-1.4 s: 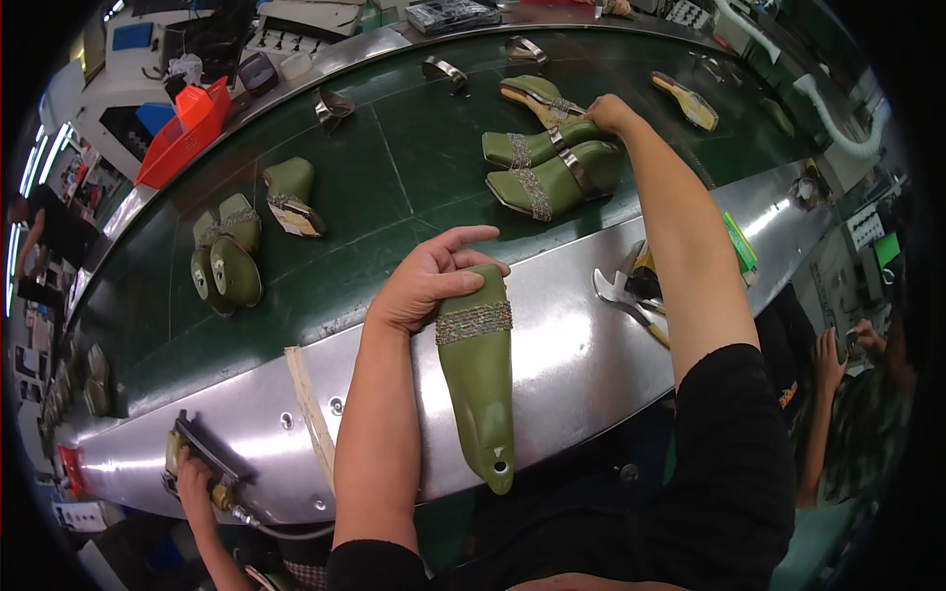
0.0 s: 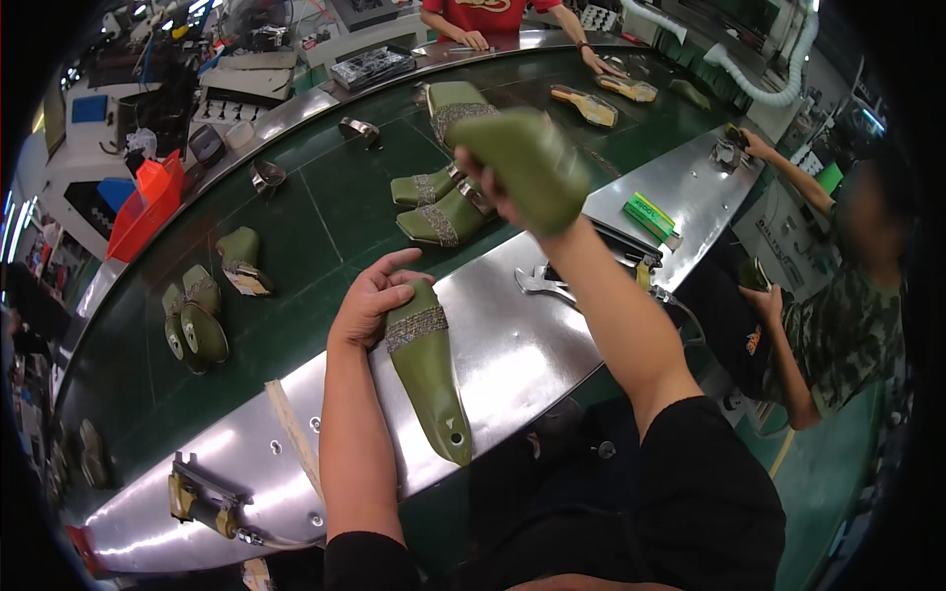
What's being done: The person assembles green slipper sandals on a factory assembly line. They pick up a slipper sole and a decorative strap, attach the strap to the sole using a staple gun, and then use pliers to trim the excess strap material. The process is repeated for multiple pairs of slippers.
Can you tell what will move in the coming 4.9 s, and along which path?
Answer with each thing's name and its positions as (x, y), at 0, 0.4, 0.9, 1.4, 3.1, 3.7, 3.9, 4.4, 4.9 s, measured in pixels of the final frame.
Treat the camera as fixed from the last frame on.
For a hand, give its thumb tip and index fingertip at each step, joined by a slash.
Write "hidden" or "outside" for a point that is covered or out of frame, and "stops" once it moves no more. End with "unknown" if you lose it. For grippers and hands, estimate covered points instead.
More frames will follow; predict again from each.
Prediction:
green shoe last with glitter-strap sandal: (506, 155) (488, 301) (497, 330) (483, 320) (481, 335) stops
curved metal band clamp: (407, 105) (407, 105) (407, 105) (407, 105) (407, 105) (407, 105) (433, 93) (393, 120) (362, 104)
curved metal band clamp: (359, 133) (359, 133) (359, 133) (359, 133) (359, 133) (359, 133) (359, 133) (371, 128) (304, 189)
left hand: (413, 292)/(419, 254) (413, 293)/(420, 256) (413, 294)/(422, 260) (415, 290)/(422, 260) (396, 270)/(405, 264) (398, 269)/(406, 264) (395, 274)/(404, 265) (398, 270)/(408, 264) (407, 265)/(415, 259)
right hand: (542, 121)/(473, 134) (505, 274)/(481, 274) (513, 299)/(517, 257) (509, 390)/(520, 301) (343, 171)/(338, 146) (430, 86)/(435, 70) (442, 99)/(439, 84) (417, 128)/(400, 125) (359, 121)/(356, 118)

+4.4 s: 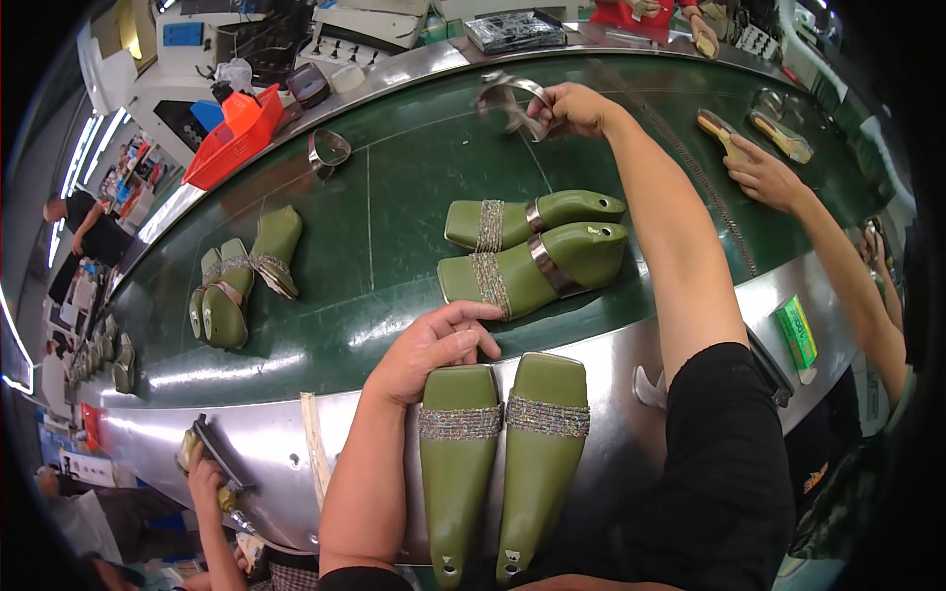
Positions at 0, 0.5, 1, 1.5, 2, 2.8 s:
curved metal band clamp: (528, 106) (484, 76) (410, 156) (377, 241) outside outside
curved metal band clamp: (500, 103) (399, 162) (397, 159) (395, 263) (388, 401) outside
left hand: (482, 332)/(501, 311) (497, 326)/(513, 306) (516, 306)/(530, 289) (373, 249)/(396, 235) (418, 389)/(403, 367) outside/(627, 590)
right hand: (560, 116)/(540, 107) (485, 91)/(481, 86) (434, 182)/(427, 175) (456, 254)/(448, 235) (718, 498)/(708, 492) outside

